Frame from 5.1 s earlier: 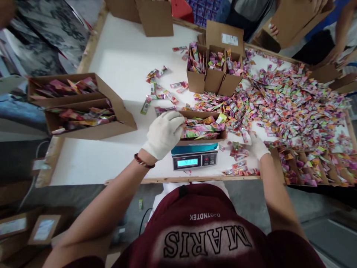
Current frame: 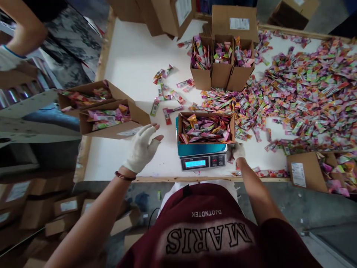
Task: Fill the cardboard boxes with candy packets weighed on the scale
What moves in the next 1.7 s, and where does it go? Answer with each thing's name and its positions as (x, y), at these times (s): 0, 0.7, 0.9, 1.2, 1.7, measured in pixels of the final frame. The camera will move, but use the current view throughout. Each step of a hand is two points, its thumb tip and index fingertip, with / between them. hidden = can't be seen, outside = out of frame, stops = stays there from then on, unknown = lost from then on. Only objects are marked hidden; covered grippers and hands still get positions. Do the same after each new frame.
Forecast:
left hand: (160, 137)/(160, 129) (205, 149)/(202, 139) (201, 144)/(202, 138) (198, 141)/(202, 137) (197, 138)/(200, 138)

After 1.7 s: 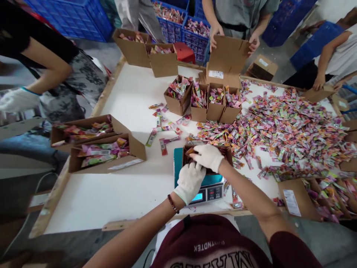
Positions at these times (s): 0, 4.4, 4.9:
open cardboard box of candy: (208, 159) (112, 155) (112, 155)
open cardboard box of candy: (232, 105) (205, 168) (209, 174)
left hand: (200, 171)/(202, 170) (184, 173)/(186, 154) unknown
right hand: (195, 153)/(197, 156) (206, 176)/(193, 160) unknown

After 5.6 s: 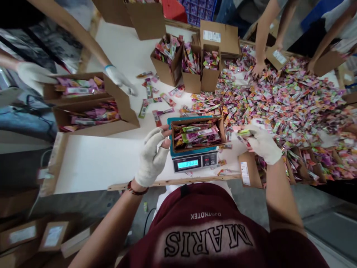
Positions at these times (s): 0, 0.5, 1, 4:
open cardboard box of candy: (198, 136) (198, 136) (203, 133) (95, 124)
handful of candy packets: (244, 137) (246, 130) (249, 139) hidden
left hand: (168, 141)/(173, 132) (156, 142)/(162, 138) (195, 138)/(200, 134) (165, 128)/(161, 113)
right hand: (243, 137)/(234, 130) (248, 131)/(243, 125) (249, 142)/(247, 139) unknown

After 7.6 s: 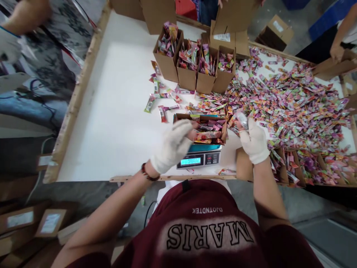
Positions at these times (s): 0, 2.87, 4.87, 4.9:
open cardboard box of candy: (201, 130) (86, 126) stops
open cardboard box of candy: (250, 165) (195, 131) (200, 128) (200, 128)
left hand: (197, 135)/(201, 129) (186, 142)/(190, 143) (167, 137)/(171, 134) (167, 136)/(171, 133)
right hand: (239, 126)/(239, 122) (199, 132)/(193, 132) (247, 131)/(248, 137) (247, 131)/(248, 137)

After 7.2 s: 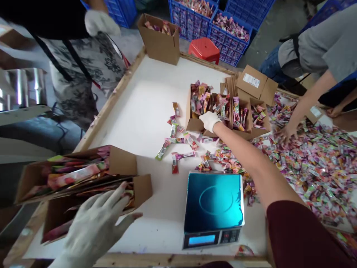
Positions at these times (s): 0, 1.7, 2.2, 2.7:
open cardboard box of candy: (98, 206) (114, 194) stops
open cardboard box of candy: (198, 106) hidden hidden outside
open cardboard box of candy: (219, 114) (278, 166) (277, 169) (277, 169)
open cardboard box of candy: (240, 119) (282, 146) (285, 151) (285, 151)
open cardboard box of candy: (259, 119) (290, 129) (293, 137) (293, 137)
right hand: (204, 125)/(202, 122) (293, 148)/(295, 136) unknown

